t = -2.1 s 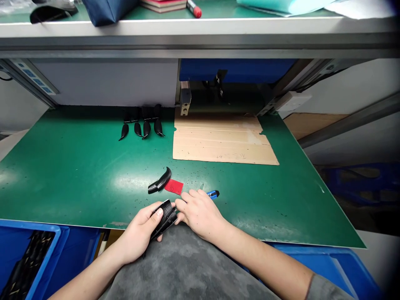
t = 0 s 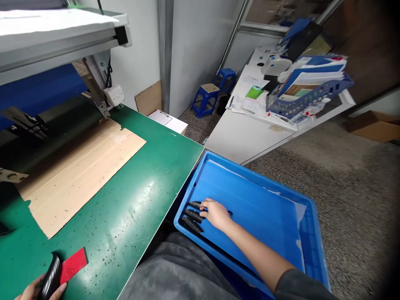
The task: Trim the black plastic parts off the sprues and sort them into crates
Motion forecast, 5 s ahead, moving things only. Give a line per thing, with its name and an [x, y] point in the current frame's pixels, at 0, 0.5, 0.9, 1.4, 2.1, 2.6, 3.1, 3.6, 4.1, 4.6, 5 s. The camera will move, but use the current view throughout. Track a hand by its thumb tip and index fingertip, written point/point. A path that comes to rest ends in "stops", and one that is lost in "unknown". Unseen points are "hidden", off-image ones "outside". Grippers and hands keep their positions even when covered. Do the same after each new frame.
blue utility knife: hidden hidden [70, 278] outside [37, 284] outside outside outside outside outside [28, 285]
pair of short curved black plastic parts: hidden [56, 277] outside outside outside outside outside outside outside outside outside
right hand: [201, 213]/[202, 211] [147, 202]/[147, 200] outside outside outside outside outside outside outside outside outside

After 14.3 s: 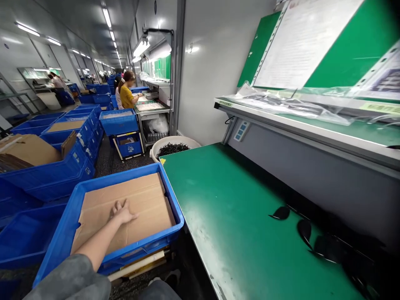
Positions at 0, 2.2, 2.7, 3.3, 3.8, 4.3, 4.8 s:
brown cardboard liner sheet: [124, 213] [188, 228] stops

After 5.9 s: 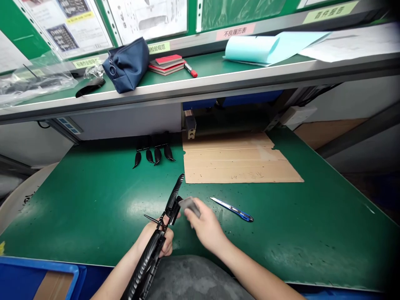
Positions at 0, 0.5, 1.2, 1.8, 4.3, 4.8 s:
black plastic sprue: [161, 223] [164, 231] [155, 227] [179, 227] hidden [21, 219]
left hand: [169, 217]/[179, 228] [173, 221]/[185, 223] [164, 212]/[174, 205] [185, 217]/[181, 212] unknown
right hand: [186, 213]/[183, 213] [193, 213]/[182, 206] [196, 227]/[188, 215] [184, 221]/[185, 218] unknown

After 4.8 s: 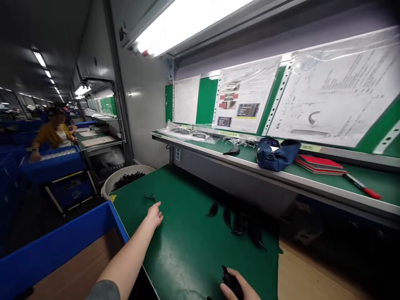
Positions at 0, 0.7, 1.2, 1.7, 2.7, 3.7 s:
left hand: [165, 202]/[168, 204] outside outside outside outside outside

